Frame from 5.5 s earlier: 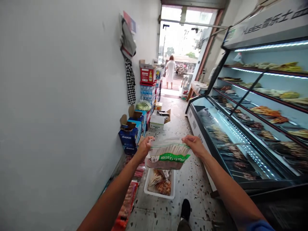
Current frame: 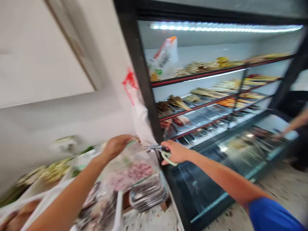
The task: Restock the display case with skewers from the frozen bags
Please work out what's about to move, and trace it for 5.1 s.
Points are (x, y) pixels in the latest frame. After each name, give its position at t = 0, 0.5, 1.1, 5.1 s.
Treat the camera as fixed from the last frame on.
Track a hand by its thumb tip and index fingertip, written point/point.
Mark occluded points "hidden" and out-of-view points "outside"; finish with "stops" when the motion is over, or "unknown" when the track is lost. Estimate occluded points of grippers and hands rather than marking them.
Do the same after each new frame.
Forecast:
clear plastic bag of pink meat skewers with green label: hidden (121, 173) (121, 182) (118, 180)
scissors with pale green handles: (163, 152) (150, 152) (151, 165) hidden
right hand: (161, 167)/(158, 147) (156, 167)/(152, 151) (153, 174)/(155, 167) (127, 169)/(134, 166)

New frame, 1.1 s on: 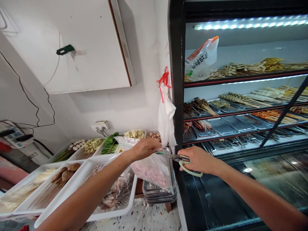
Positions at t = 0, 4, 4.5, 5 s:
clear plastic bag of pink meat skewers with green label: (151, 167) (146, 164) (170, 166) outside
scissors with pale green handles: (182, 161) hidden hidden (267, 211)
right hand: (179, 169)/(181, 164) (154, 158)/(159, 157) (193, 158)/(197, 161) outside

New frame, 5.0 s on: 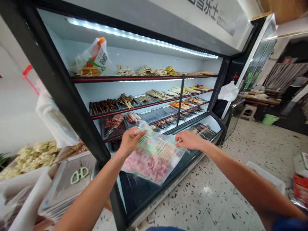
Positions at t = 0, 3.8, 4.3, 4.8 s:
clear plastic bag of pink meat skewers with green label: (152, 156) (211, 108) (211, 108) (209, 113)
right hand: (176, 145)/(177, 144) (214, 110)/(215, 109) stops

